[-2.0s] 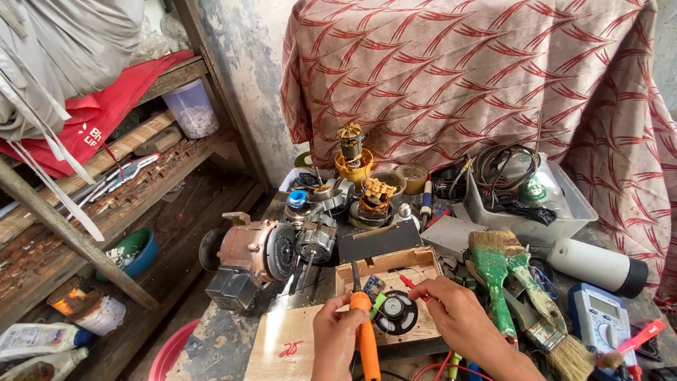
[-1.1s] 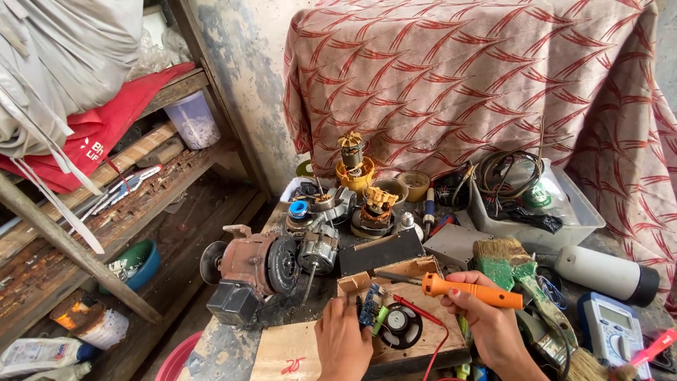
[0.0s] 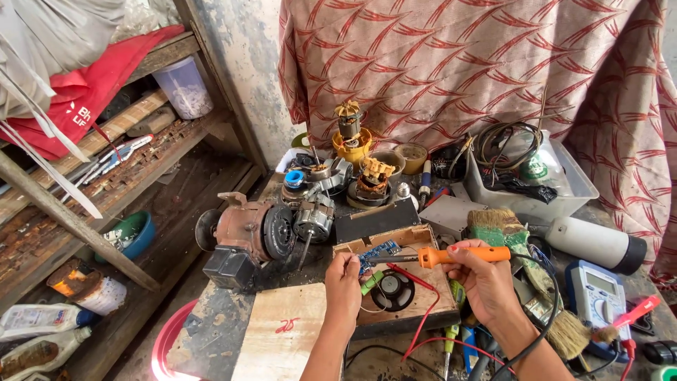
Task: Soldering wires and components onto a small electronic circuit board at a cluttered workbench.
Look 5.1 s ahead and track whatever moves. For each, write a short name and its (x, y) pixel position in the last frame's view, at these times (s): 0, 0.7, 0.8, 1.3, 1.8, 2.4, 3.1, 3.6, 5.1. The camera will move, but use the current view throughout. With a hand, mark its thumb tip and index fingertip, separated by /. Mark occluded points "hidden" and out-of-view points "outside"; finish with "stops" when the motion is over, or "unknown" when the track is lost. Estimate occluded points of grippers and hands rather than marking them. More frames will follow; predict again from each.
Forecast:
orange soldering iron: (439, 256) (447, 270) (451, 269) (456, 268) (466, 265) stops
small blue circuit board: (377, 254) (384, 266) (386, 264) (386, 269) (385, 269) (388, 271) stops
right hand: (450, 251)/(457, 250) (456, 261)/(466, 261) (462, 260)/(471, 261) (468, 259)/(478, 259) (477, 258)/(489, 257) stops

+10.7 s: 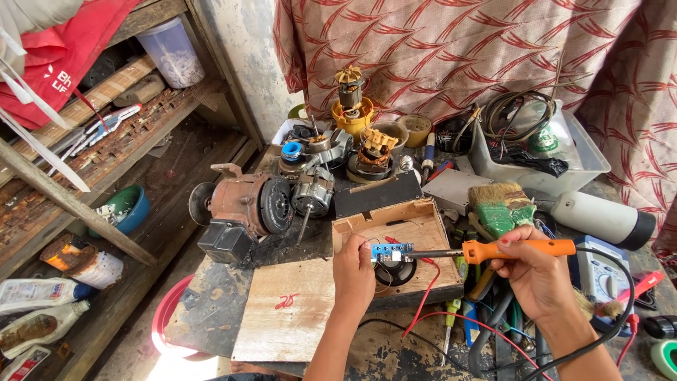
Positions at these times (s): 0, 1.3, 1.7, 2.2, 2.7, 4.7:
orange soldering iron: (483, 251) (496, 273) (588, 215) (491, 240) (512, 198) hidden
left hand: (365, 244)/(369, 255) (373, 242)/(376, 249) (369, 240)/(375, 249) (359, 238)/(362, 247) (364, 237)/(365, 246) outside
right hand: (503, 245)/(509, 244) (503, 268)/(515, 261) (641, 231)/(638, 219) (510, 258)/(492, 245) (551, 209)/(525, 204) unknown

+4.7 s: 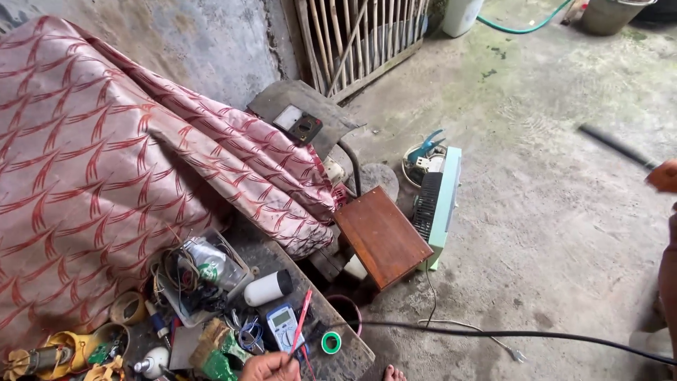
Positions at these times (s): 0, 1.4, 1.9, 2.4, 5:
orange soldering iron: (664, 177) outside outside outside outside
left hand: (299, 361)/(298, 379) outside outside outside outside
right hand: (656, 214)/(643, 199) outside outside outside outside

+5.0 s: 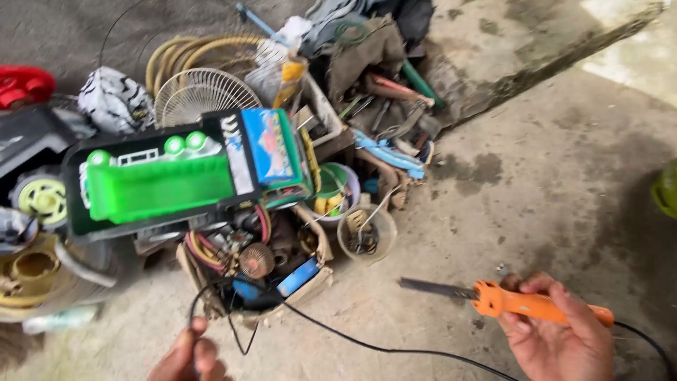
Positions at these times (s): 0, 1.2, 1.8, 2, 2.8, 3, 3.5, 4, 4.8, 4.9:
orange soldering iron: (504, 301) (318, 284) (300, 276) (281, 280) (269, 260) (258, 261) (280, 258) (389, 254) (395, 209) (395, 213)
left hand: (184, 339)/(202, 326) (209, 277)/(225, 278) (237, 273)/(244, 270) (239, 277)/(247, 281) (237, 305)/(229, 312) (249, 302)/(238, 306) (235, 297)/(245, 295) (280, 290)/(295, 278) (351, 233)/(340, 228) (349, 235)/(335, 226)
right hand: (558, 286)/(532, 291) (334, 289)/(330, 277) (307, 281)/(308, 266) (280, 289)/(280, 272) (270, 262)/(270, 254) (268, 254)/(265, 251) (288, 258)/(286, 253) (408, 240)/(408, 249) (412, 199)/(413, 207) (411, 204)/(411, 210)

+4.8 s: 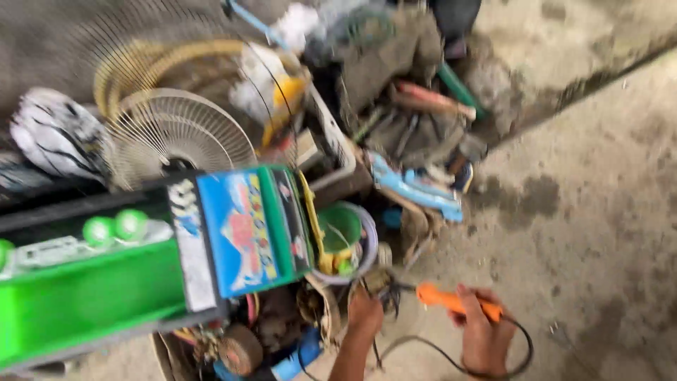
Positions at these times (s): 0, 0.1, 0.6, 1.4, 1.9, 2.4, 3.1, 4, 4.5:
orange soldering iron: (437, 297) (435, 299) (448, 293) (449, 298) (457, 292) (463, 313) (562, 282) hidden hidden
beige power strip: (377, 283) (377, 283) (384, 284) (388, 292) (391, 303) (389, 307) (472, 283) hidden hidden
left hand: (372, 296)/(358, 284) (369, 299)/(351, 283) (381, 295)/(378, 286) (384, 310)/(380, 292) (379, 292)/(378, 306) (345, 294)/(345, 285) (426, 336)/(419, 325) unknown
right hand: (462, 287)/(463, 296) (460, 289)/(459, 295) (468, 281)/(464, 287) (468, 286)/(467, 294) (490, 279)/(486, 289) (511, 276)/(488, 298) outside/(585, 260) unknown

